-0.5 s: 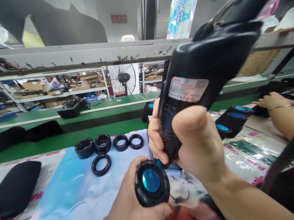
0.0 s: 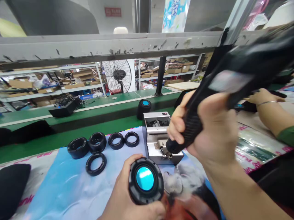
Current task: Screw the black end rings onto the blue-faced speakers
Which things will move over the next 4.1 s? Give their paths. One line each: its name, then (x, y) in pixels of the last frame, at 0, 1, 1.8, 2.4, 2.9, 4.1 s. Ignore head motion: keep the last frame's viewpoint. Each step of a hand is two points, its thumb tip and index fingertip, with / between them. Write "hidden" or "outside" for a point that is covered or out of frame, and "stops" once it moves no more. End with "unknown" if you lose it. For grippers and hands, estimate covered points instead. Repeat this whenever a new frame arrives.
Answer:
black corded electric screwdriver: (216, 92) hidden (230, 107) (182, 115) (228, 123) hidden
left hand: (162, 209)/(144, 158) outside/(141, 155) (162, 213)/(140, 158) (160, 217)/(138, 158) outside/(141, 157) (169, 216)/(146, 157)

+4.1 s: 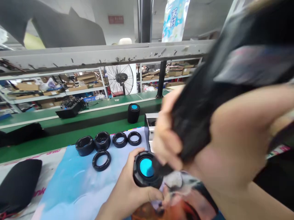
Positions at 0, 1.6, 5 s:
black corded electric screwdriver: hidden (169, 91) (181, 138)
black speaker with blue face: (147, 170) (149, 170) (94, 148)
left hand: (169, 197)/(149, 152) (168, 195)/(150, 153) (102, 159)/(89, 130)

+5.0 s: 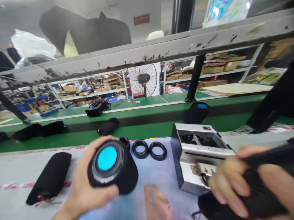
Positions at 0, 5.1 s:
black corded electric screwdriver: (257, 186) (287, 147)
black speaker with blue face: (113, 165) outside
black end ring: (158, 150) outside
left hand: (121, 185)/(109, 140) outside/(181, 189)
right hand: (236, 158)/(236, 156) outside/(238, 146)

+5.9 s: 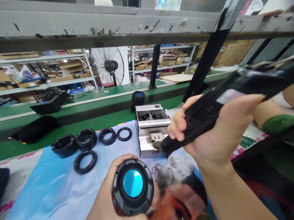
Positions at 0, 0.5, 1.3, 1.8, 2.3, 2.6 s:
black corded electric screwdriver: (214, 110) (209, 118) (214, 120) (196, 110) (176, 103) (184, 111)
right hand: (241, 90)/(182, 110) (267, 107)/(190, 115) (263, 110)/(192, 122) (219, 96)/(178, 112) (169, 97)/(163, 119) (178, 104)/(166, 126)

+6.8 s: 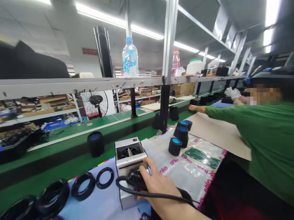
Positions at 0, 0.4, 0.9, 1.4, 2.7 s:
black corded electric screwdriver: (138, 178) (144, 182) (142, 182) (139, 185) (145, 189)
right hand: (144, 195)/(139, 173) (145, 190)/(143, 174) (144, 191)/(143, 175) (146, 190)/(141, 176) (146, 193)/(144, 177)

